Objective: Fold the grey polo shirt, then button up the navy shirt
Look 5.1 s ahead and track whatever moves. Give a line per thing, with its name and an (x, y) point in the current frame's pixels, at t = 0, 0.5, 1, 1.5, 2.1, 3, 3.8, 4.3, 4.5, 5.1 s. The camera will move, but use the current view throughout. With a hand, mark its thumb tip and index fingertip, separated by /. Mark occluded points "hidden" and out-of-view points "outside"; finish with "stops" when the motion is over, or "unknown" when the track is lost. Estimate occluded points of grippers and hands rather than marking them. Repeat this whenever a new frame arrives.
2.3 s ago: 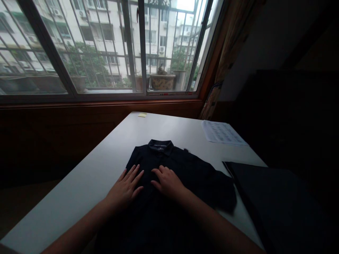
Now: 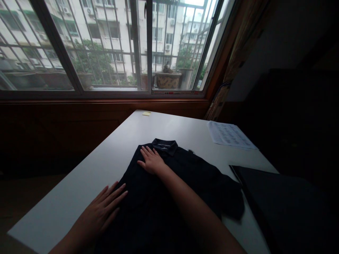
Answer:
navy short-sleeved button shirt: (161, 203) (160, 203) (158, 206) (158, 206) (158, 206) (158, 206) (159, 202) (154, 202) stops
left hand: (117, 208)/(128, 194) (125, 198)/(130, 192) (150, 172)/(150, 162) (151, 164)/(151, 155) (154, 154)/(153, 146) (173, 155)/(175, 152) (184, 156)/(184, 148) (179, 156)/(182, 149) (196, 180)/(201, 175) (204, 224)/(220, 212)
right hand: (138, 161)/(140, 150) (148, 155)/(146, 149) (173, 190)/(174, 174) (187, 197)/(188, 181) (182, 163)/(186, 154) (204, 166)/(206, 159) (220, 171)/(222, 167) (221, 169)/(221, 168) (221, 166)/(221, 163) (221, 164)/(223, 160)

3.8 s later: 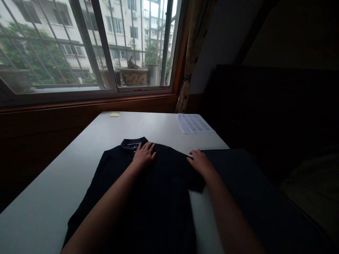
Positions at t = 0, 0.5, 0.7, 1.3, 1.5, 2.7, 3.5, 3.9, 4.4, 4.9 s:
navy short-sleeved button shirt: (136, 207) (131, 209) (130, 209) (130, 208) (130, 208) (131, 207) (131, 193) (132, 186) (132, 184) (133, 181)
left hand: (156, 153)/(156, 144) (151, 154)/(153, 146) (168, 173)/(172, 167) (177, 213)/(188, 197) (176, 207)/(186, 193) (96, 162)/(91, 156) (104, 145)/(104, 143) (106, 141)/(106, 138) (108, 144)/(104, 138) (106, 139)/(104, 137)
right hand: (188, 158)/(190, 154) (189, 156)/(190, 154) (189, 153)/(189, 151) (188, 151)/(190, 147) (189, 149)/(192, 146) (151, 165)/(149, 158) (150, 151)/(150, 144) (150, 145)/(150, 139) (152, 142)/(153, 138) (161, 134)/(162, 134)

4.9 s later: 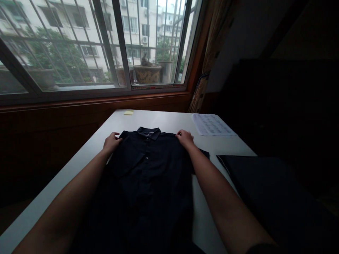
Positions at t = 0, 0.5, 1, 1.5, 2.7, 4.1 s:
navy short-sleeved button shirt: (147, 182) (145, 178) (145, 187) (147, 187) (154, 185) (154, 195)
left hand: (122, 137)/(119, 136) (120, 140)/(118, 135) (110, 188)/(113, 181) (114, 170)/(118, 167) outside/(127, 243) unknown
right hand: (176, 135)/(178, 135) (171, 134)/(170, 130) (180, 177)/(178, 169) (183, 155)/(178, 153) (205, 228)/(197, 199) outside/(222, 241)

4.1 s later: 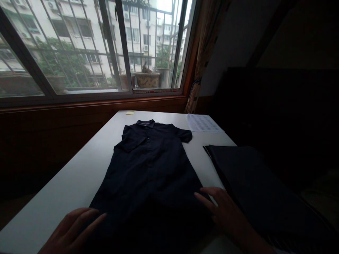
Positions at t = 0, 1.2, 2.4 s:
right hand: (215, 205)/(196, 195) (196, 212)/(188, 211) (181, 225)/(182, 231)

